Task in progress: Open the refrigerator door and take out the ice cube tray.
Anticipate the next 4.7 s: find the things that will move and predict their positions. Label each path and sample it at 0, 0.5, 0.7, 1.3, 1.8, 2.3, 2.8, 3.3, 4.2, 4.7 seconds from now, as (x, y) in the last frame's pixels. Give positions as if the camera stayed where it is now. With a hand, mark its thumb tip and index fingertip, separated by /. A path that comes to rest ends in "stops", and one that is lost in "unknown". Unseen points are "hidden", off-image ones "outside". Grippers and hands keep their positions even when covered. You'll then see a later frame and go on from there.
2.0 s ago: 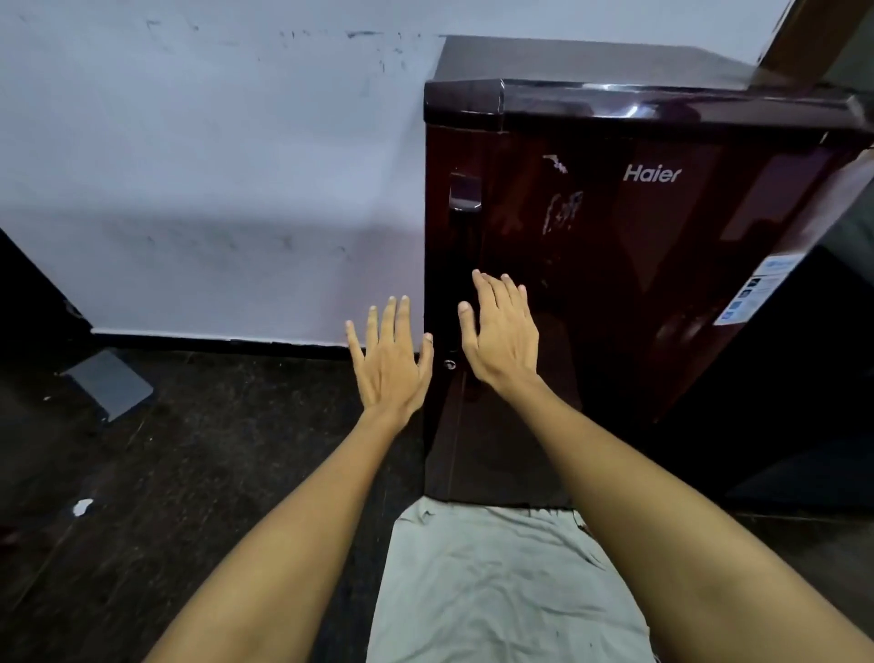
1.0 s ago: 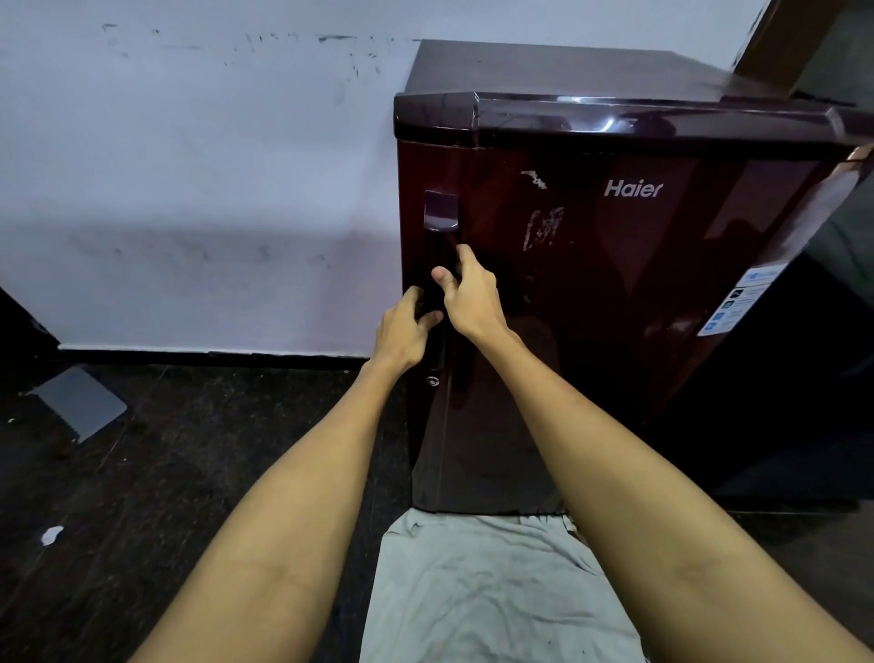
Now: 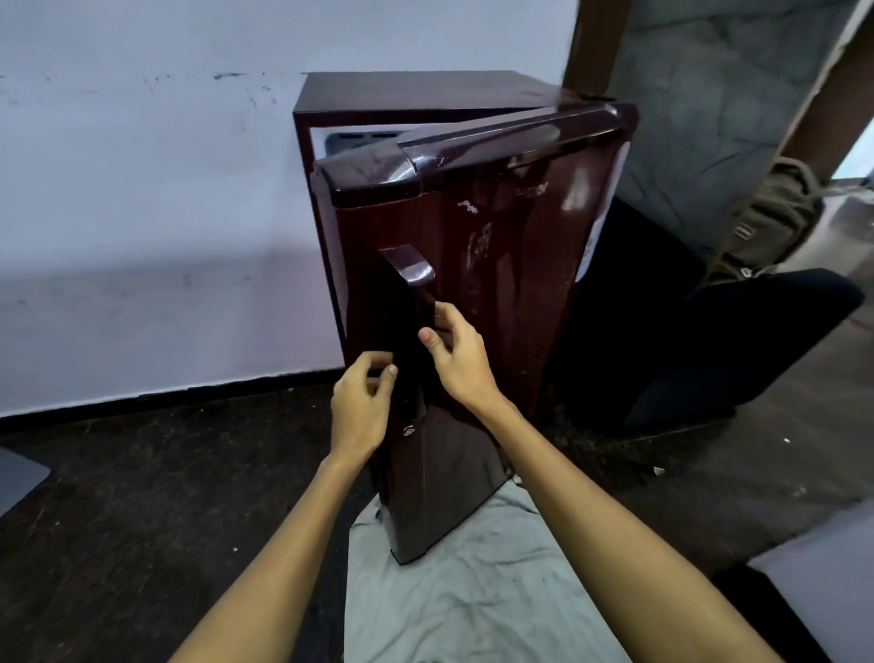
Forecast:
maroon refrigerator door: (467, 308) (506, 346) (523, 365) (588, 377) (637, 379) (650, 363) (641, 353) (582, 348) stops
left hand: (393, 367)/(392, 355) (464, 423)/(429, 387) (500, 442)/(467, 407) (662, 478)/(638, 468) (812, 489)/(709, 422) (824, 467)/(769, 421) (812, 501)/(762, 457) (636, 498)/(605, 473) (441, 301)/(424, 292) (402, 199)/(391, 191)
right hand: (422, 329)/(425, 307) (546, 397)/(553, 355) (598, 420)/(602, 382) (733, 453)/(750, 428) (840, 475)/(864, 446) (861, 475)/outside (872, 480)/outside (693, 499)/(706, 489) (493, 294)/(498, 283) (483, 194)/(486, 183)

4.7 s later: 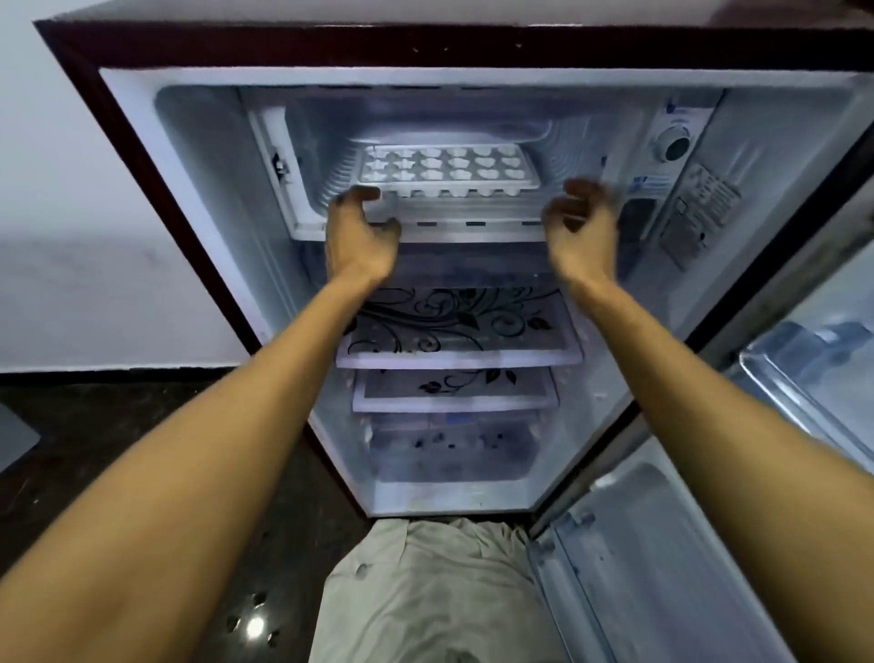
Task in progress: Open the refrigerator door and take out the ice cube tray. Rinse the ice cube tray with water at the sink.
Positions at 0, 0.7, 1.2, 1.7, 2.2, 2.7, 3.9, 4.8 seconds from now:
white ice cube tray: (445, 168) (444, 168) (456, 185) (485, 386) outside hidden hidden hidden
left hand: (392, 212)/(376, 191) (366, 163)/(374, 175) (410, 201)/(359, 181) (409, 437)/(368, 360) outside unknown
right hand: (553, 212)/(564, 191) (512, 175)/(531, 164) (536, 195)/(543, 191) (596, 483)/(640, 434) unknown

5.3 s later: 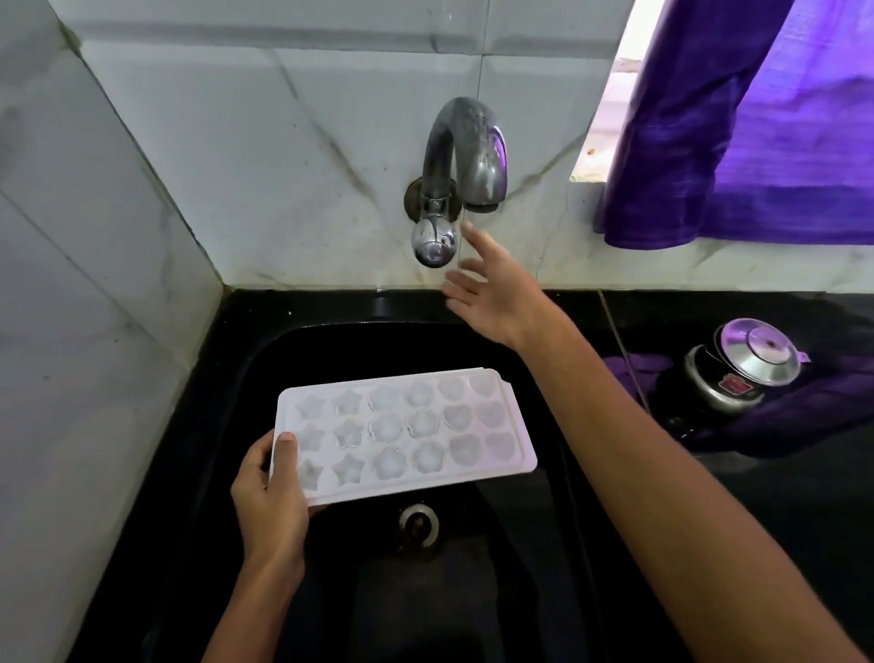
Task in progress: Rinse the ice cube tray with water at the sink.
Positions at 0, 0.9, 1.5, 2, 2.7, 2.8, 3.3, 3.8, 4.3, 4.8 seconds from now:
white ice cube tray: (404, 435) (397, 444) (399, 409) (400, 406) (417, 405) (450, 410) (478, 405) (513, 405) (557, 406) (560, 389)
left hand: (284, 431)/(290, 421) (269, 440)/(275, 429) (277, 404)/(282, 392) (278, 402)/(283, 390) (298, 402)/(300, 390) (324, 399)/(327, 388) (354, 391)/(360, 380) (386, 389)/(400, 379) (423, 382)/(444, 375) (430, 368)/(446, 361)
right hand: (451, 230)/(448, 264) (519, 314)/(508, 320) (383, 429)/(425, 352) (386, 454)/(415, 365) (449, 419)/(483, 352) (427, 411)/(465, 341) (406, 417)/(425, 344) (409, 420)/(419, 379) (433, 408)/(442, 367) (435, 382)/(453, 332)

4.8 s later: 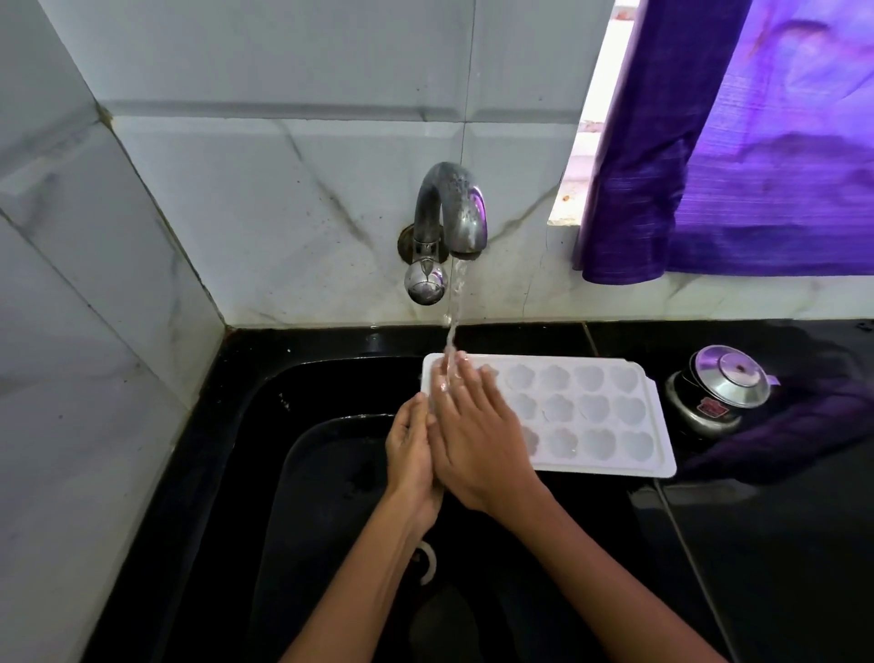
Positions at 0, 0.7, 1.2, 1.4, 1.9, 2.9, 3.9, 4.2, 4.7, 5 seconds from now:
white ice cube tray: (546, 414) (422, 424) (428, 444) (429, 464) (437, 573) (434, 574) (420, 438) (409, 430) (430, 431) (430, 422)
left hand: (424, 398)/(439, 391) (305, 418)/(317, 411) (296, 445)/(313, 435) (292, 466)/(310, 461) (300, 555)/(358, 563) (312, 569)/(342, 557) (312, 460)/(330, 447) (305, 452)/(321, 440) (322, 441)/(340, 429) (326, 434)/(346, 423)
right hand: (429, 411)/(444, 363) (429, 480)/(451, 387) (472, 447)/(542, 380) (548, 428)/(538, 399) (559, 546)/(552, 533) (588, 545)/(554, 547) (422, 452)/(441, 387) (453, 423)/(491, 364) (466, 416)/(488, 359) (426, 465)/(431, 398)

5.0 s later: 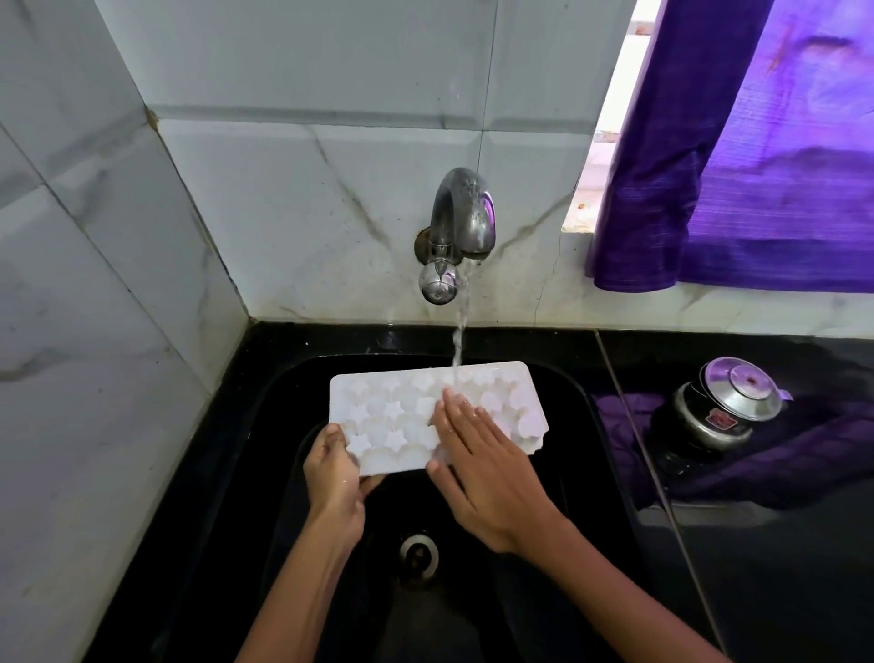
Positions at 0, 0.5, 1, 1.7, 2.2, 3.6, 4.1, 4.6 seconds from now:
white ice cube tray: (437, 417) (475, 421) (497, 413) (462, 415) (475, 428) (452, 516) (454, 608) (444, 642)
left hand: (337, 422)/(356, 413) (372, 417)/(395, 411) (395, 405)/(414, 400) (370, 407)/(379, 403) (377, 422)/(394, 418) (327, 489)/(381, 495) (321, 560)/(373, 591) (334, 637)/(354, 635)
right hand: (430, 456)/(439, 394) (426, 447)/(439, 388) (435, 440)/(442, 399) (458, 435)/(458, 399) (400, 430)/(407, 403) (557, 517)/(552, 495) (564, 591)/(567, 600) (563, 644)/(549, 645)

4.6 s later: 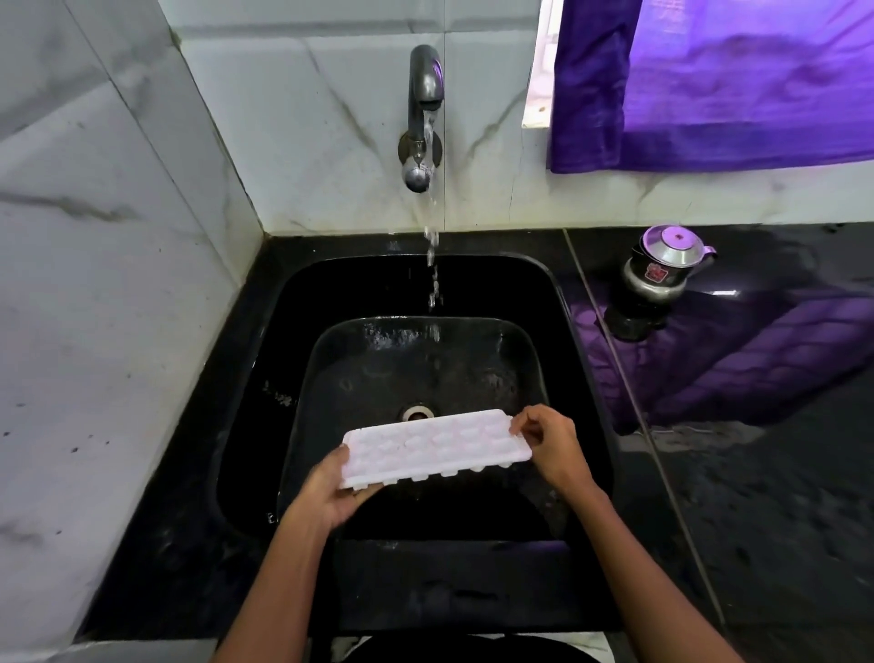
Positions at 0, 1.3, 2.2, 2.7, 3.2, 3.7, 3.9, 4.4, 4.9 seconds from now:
white ice cube tray: (434, 447) (368, 321) (380, 317) (386, 316) (377, 299) stops
left hand: (350, 447)/(366, 451) (282, 317)/(278, 319) (297, 319)/(295, 319) (303, 321)/(301, 320) (293, 297)/(290, 299) (292, 304)/(290, 307) stops
right hand: (527, 448)/(512, 436) (420, 293)/(422, 280) (448, 290)/(437, 273) (451, 283)/(438, 270) (438, 280)/(438, 280) (448, 293)/(442, 284) (458, 292)/(450, 277) (454, 284)/(438, 274) (445, 279)/(445, 278)

